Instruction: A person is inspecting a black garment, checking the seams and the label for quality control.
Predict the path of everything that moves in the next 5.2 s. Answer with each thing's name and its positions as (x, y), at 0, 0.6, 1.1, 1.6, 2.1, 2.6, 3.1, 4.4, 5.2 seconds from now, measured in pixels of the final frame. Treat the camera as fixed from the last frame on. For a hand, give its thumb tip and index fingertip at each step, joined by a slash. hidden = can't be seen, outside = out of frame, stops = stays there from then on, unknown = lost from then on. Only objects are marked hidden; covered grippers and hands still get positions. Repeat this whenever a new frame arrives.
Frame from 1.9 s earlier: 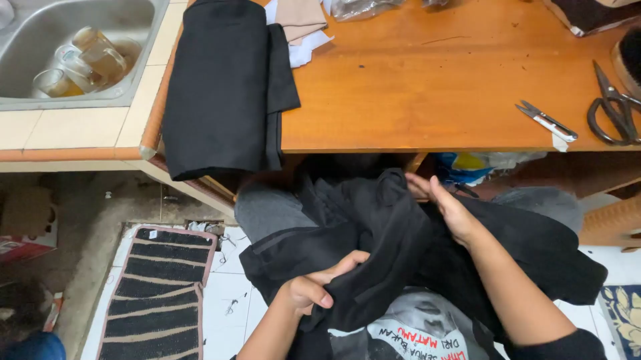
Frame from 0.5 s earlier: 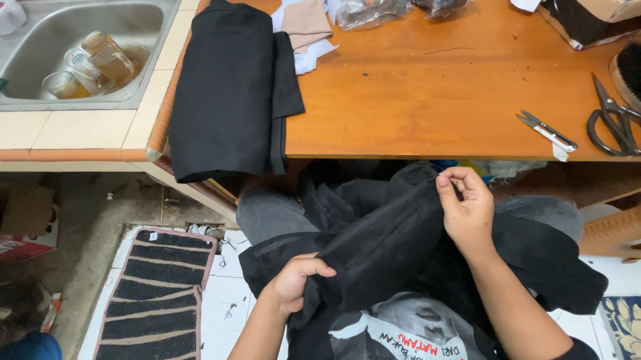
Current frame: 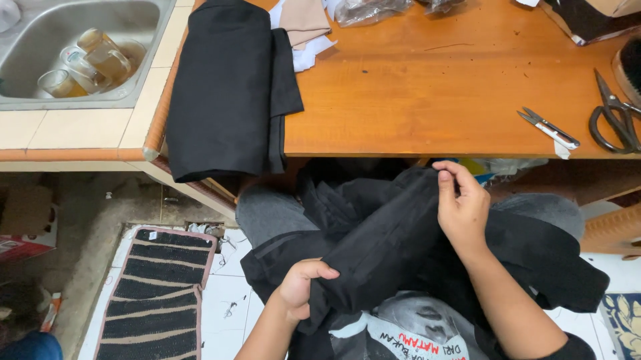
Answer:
black garment with label: (401, 243) (400, 242) (396, 244) (397, 244) (408, 246) (412, 251) stops
left hand: (334, 274)/(357, 269) (325, 275)/(348, 278) (320, 258)/(358, 268) (321, 262)/(359, 282) (370, 324)/(386, 297) (350, 267)/(354, 256) (363, 283)/(352, 260) (366, 264)/(363, 264) (362, 303)/(353, 288)
right hand: (445, 172)/(435, 166) (444, 217)/(430, 187) (430, 207)/(419, 184) (426, 206)/(408, 186) (416, 202)/(399, 194) (475, 225)/(465, 218) (454, 200)/(448, 194) (458, 206)/(449, 200) (393, 346)/(390, 332)

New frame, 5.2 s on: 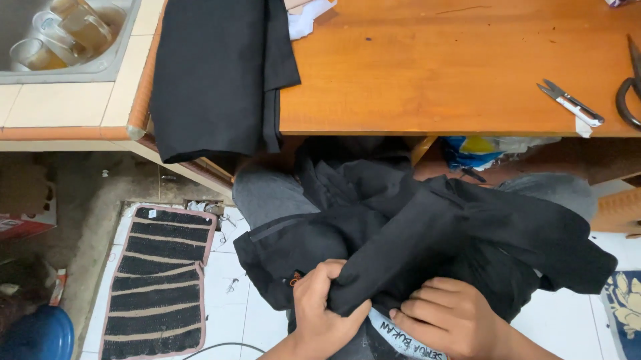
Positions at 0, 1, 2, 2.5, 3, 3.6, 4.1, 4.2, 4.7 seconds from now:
black garment with label: (411, 238) (414, 244) (405, 246) (413, 253) (408, 254) (405, 253) (410, 253) stops
left hand: (362, 290)/(352, 276) outside (387, 297)/(400, 286) (386, 334)/(394, 307) (359, 292)/(362, 301) (365, 295)/(362, 307) (340, 291)/(337, 308) (339, 289)/(336, 306) (327, 284)/(334, 295)
right hand: (393, 336)/(390, 320) (413, 294)/(388, 255) (402, 258)/(407, 239) outside outside (383, 323)/(390, 304) (430, 285)/(417, 272) (447, 271)/(432, 266) (458, 256)/(450, 250)

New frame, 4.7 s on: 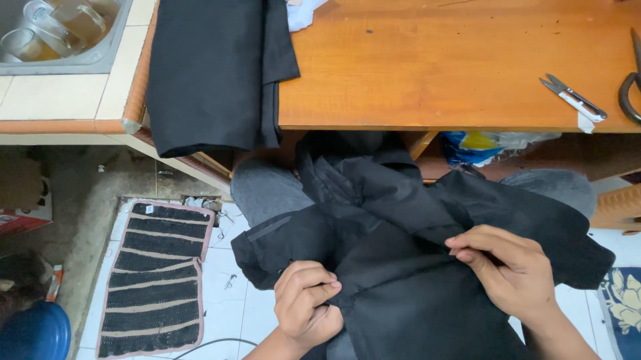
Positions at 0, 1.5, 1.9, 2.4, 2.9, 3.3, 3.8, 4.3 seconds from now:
left hand: (325, 278)/(332, 290) (358, 285)/(356, 297) (363, 283)/(358, 296) (360, 278)/(355, 296) (358, 279)/(352, 298) (355, 281)/(351, 295) (368, 289)/(363, 277) (365, 286)/(362, 279)
right hand: (457, 251)/(450, 244) (382, 300)/(379, 285) (369, 302)/(374, 299) (392, 277)/(387, 277) (396, 292)/(390, 278) (379, 289)/(379, 284) (377, 290)/(374, 278) (382, 279)/(374, 270)

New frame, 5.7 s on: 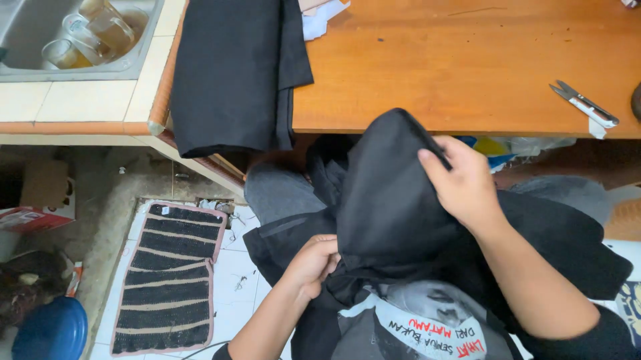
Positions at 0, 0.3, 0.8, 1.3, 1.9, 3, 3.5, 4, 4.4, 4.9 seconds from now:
black garment with label: (411, 222) (397, 220) (404, 221) (415, 235) (417, 237) (408, 229) (410, 227) (415, 230) stops
left hand: (350, 249)/(335, 257) (344, 240)/(337, 250) (348, 232)/(352, 237) (333, 256)/(361, 248) (361, 268)/(350, 243) (342, 245)/(346, 229) (355, 252)/(353, 233) (357, 252)/(354, 240) (356, 249)/(352, 238) (350, 250)/(351, 236)
right hand: (426, 156)/(430, 152) (389, 228)/(379, 197) (366, 246)/(351, 233) (380, 234)/(373, 237) (371, 233)/(381, 229) (368, 249)/(368, 244) (367, 226)/(369, 232) (381, 241)/(373, 233) (361, 245)/(358, 239) (362, 241)/(357, 237)

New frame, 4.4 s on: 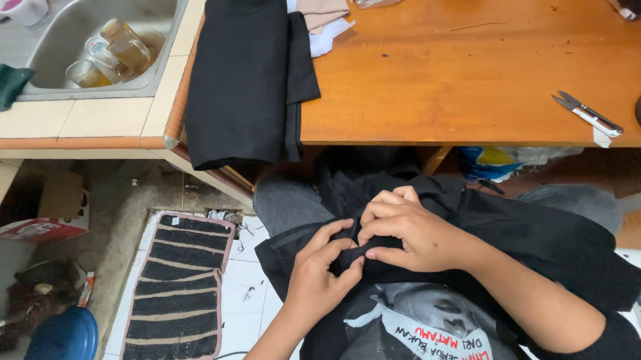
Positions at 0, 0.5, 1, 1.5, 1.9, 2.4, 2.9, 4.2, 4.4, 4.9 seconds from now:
left hand: (361, 258)/(357, 248) (355, 260)/(356, 246) (358, 268)/(356, 257) (357, 258)/(354, 247) (357, 257)/(348, 239) (357, 251)/(354, 244) (356, 250)/(353, 240) (362, 265)/(357, 261) (363, 258)/(361, 242) (373, 282)/(368, 275)
right hand: (366, 254)/(363, 249) (366, 250)/(362, 247) (367, 252)/(361, 248) (364, 243)/(361, 248) (363, 234)/(368, 250) (366, 236)/(363, 240) (361, 241)/(359, 237) (368, 271)/(367, 273) (373, 262)/(372, 263) (379, 275)/(367, 258)

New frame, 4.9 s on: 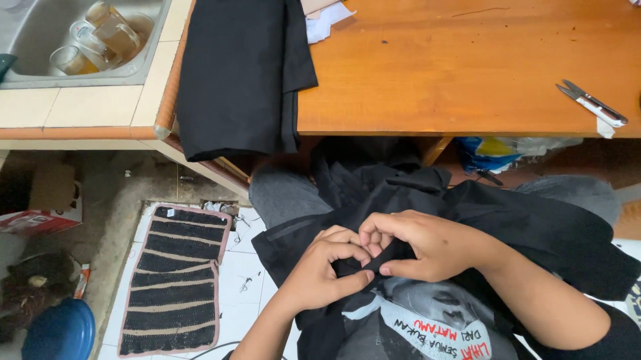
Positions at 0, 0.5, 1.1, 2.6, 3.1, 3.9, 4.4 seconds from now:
left hand: (373, 276)/(367, 268) (374, 282)/(362, 272) (372, 268)/(371, 264) (372, 271)/(363, 267) (374, 266)/(377, 263) (343, 284)/(332, 281) (355, 316)/(350, 317)
right hand: (379, 269)/(366, 251) (386, 268)/(356, 238) (383, 256)/(359, 228) (381, 244)/(356, 231) (383, 260)/(357, 226) (395, 209)/(390, 219) (386, 217)/(386, 185)

